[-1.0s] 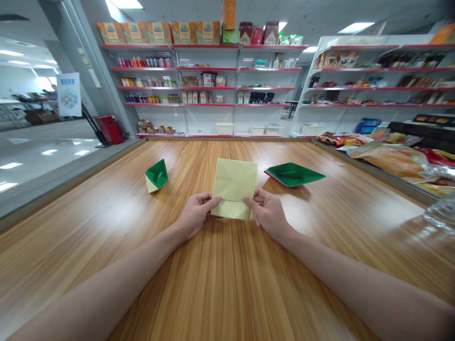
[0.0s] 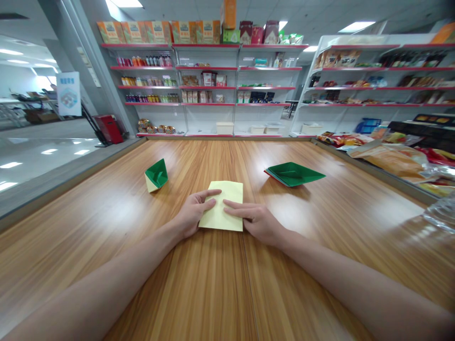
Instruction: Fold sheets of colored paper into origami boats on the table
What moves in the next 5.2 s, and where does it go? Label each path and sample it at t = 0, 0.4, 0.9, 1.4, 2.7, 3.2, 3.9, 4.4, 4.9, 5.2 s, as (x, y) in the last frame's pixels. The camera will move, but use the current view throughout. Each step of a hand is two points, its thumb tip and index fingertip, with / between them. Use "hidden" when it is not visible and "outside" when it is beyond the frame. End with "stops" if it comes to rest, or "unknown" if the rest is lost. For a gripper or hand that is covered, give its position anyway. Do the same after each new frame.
pale yellow origami paper: (223, 206) (225, 202) (225, 201) (233, 198) (229, 202) (238, 196) (237, 195) (228, 182) (228, 225) (231, 232)
left hand: (221, 201)/(222, 191) (220, 211)/(223, 187) (220, 214)/(224, 187) (229, 206)/(231, 189) (224, 206)/(220, 228) (232, 210)/(224, 187) (231, 211)/(234, 201) (223, 202)/(224, 198) (220, 211)/(224, 199) (215, 207)/(223, 204)
right hand: (242, 218)/(224, 209) (241, 220)/(221, 217) (244, 204)/(239, 200) (241, 203)/(242, 201) (234, 211)/(236, 230) (255, 189)/(250, 203) (246, 195)/(242, 203) (246, 197)/(244, 206) (248, 209)/(241, 203) (249, 212)/(245, 210)

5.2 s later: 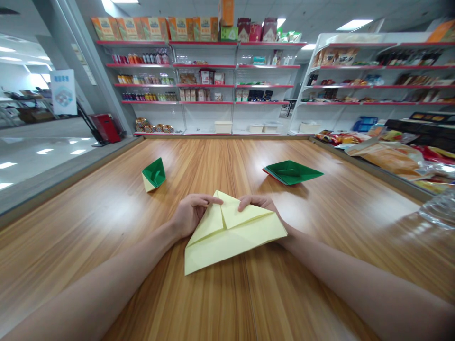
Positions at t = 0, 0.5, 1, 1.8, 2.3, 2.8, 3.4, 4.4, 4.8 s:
pale yellow origami paper: (229, 231) (231, 223) (221, 201) (234, 211) (230, 212) (232, 209) (233, 214) (235, 224) (237, 207)
left hand: (212, 206)/(221, 203) (223, 209)/(225, 197) (212, 193)/(211, 188) (228, 209)/(232, 200) (225, 206)/(229, 202) (231, 209)/(232, 207) (228, 207)/(224, 185) (234, 215)/(238, 206) (232, 205)/(233, 193)
right hand: (247, 211)/(242, 209) (244, 206)/(239, 198) (239, 204)/(232, 198) (236, 206)/(233, 195) (235, 205)/(232, 197) (240, 212)/(233, 200) (236, 209)/(232, 196) (250, 189)/(248, 190) (241, 200)/(236, 203)

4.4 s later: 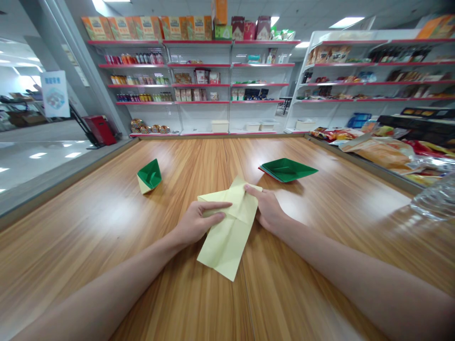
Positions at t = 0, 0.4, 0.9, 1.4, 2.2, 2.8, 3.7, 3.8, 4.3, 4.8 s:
pale yellow origami paper: (228, 224) (230, 206) (224, 199) (226, 202) (226, 211) (229, 215) (236, 205) (238, 203) (231, 212) (227, 237)
left hand: (226, 215)/(231, 205) (224, 204)/(226, 193) (217, 196)/(213, 183) (222, 202)/(218, 186) (223, 202)/(222, 196) (232, 217)/(236, 198) (233, 222)/(236, 222) (231, 221)/(236, 222) (227, 221)/(235, 226) (231, 228)/(230, 241)
right hand: (243, 188)/(241, 189) (233, 199)/(229, 202) (225, 218)/(220, 207) (227, 215)/(222, 204) (235, 201)/(230, 197) (234, 206)/(229, 205) (240, 195)/(237, 197) (242, 192)/(240, 195) (236, 200)/(234, 203) (241, 191)/(240, 203)

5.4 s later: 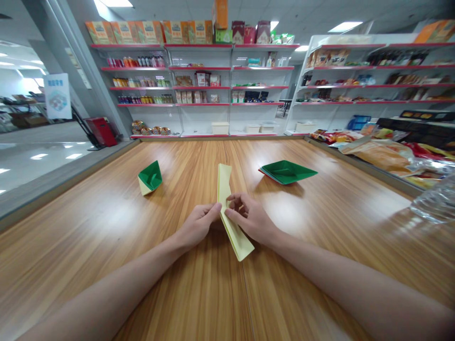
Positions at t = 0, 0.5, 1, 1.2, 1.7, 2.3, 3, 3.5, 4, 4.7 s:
pale yellow origami paper: (229, 216) (232, 215) (232, 215) (230, 214) (229, 207) (230, 212) (227, 220) (224, 228) (224, 231) (231, 213)
left hand: (226, 205)/(234, 217) (230, 214)/(242, 202) (229, 214)/(239, 199) (228, 214)/(236, 198) (221, 208)/(228, 195) (212, 215)/(226, 200) (210, 220)/(216, 207) (213, 220)/(218, 210) (217, 217)/(222, 201) (222, 205)/(218, 209)
right hand: (227, 212)/(228, 204) (226, 220)/(231, 209) (229, 218)/(232, 209) (229, 216)/(231, 205) (239, 204)/(233, 195) (243, 211)/(233, 191) (245, 218)/(222, 200) (233, 220)/(222, 218) (233, 214)/(225, 215) (245, 193)/(235, 193)

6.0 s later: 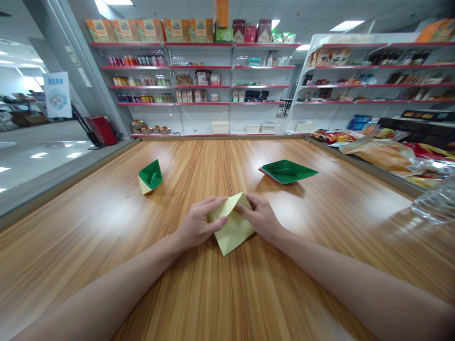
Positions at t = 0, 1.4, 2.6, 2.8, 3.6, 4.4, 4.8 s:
pale yellow origami paper: (232, 224) (228, 221) (223, 199) (216, 206) (217, 205) (228, 220) (225, 209)
left hand: (227, 217)/(233, 199) (222, 211)/(228, 196) (209, 189)/(222, 192) (206, 190)/(221, 192) (211, 196)/(220, 193) (223, 210)/(227, 196) (217, 201)/(223, 209)
right hand: (234, 204)/(234, 208) (233, 202)/(229, 202) (238, 203)/(237, 205) (238, 212)/(228, 209) (226, 223)/(213, 212) (235, 204)/(238, 214) (235, 199)/(238, 207)

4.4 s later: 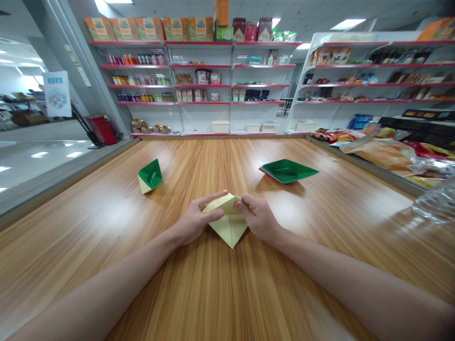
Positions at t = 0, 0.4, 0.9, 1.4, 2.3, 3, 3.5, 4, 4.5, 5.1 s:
pale yellow origami paper: (228, 219) (225, 208) (223, 221) (228, 223) (226, 206) (227, 201) (222, 216) (221, 221) (219, 219) (221, 212)
left hand: (224, 209)/(227, 195) (218, 200)/(223, 208) (221, 204)/(228, 197) (222, 210)/(225, 206) (220, 205)/(220, 201) (215, 199)/(219, 192) (217, 199)/(221, 199) (225, 206)/(225, 210) stops
right hand: (235, 203)/(239, 213) (235, 198)/(238, 206) (233, 206)/(242, 213) (237, 196)/(239, 202) (221, 228)/(234, 188) (233, 208)/(222, 199) (227, 222)/(215, 217) (223, 233)/(219, 227) (225, 228)/(223, 226) (227, 211)/(233, 208)

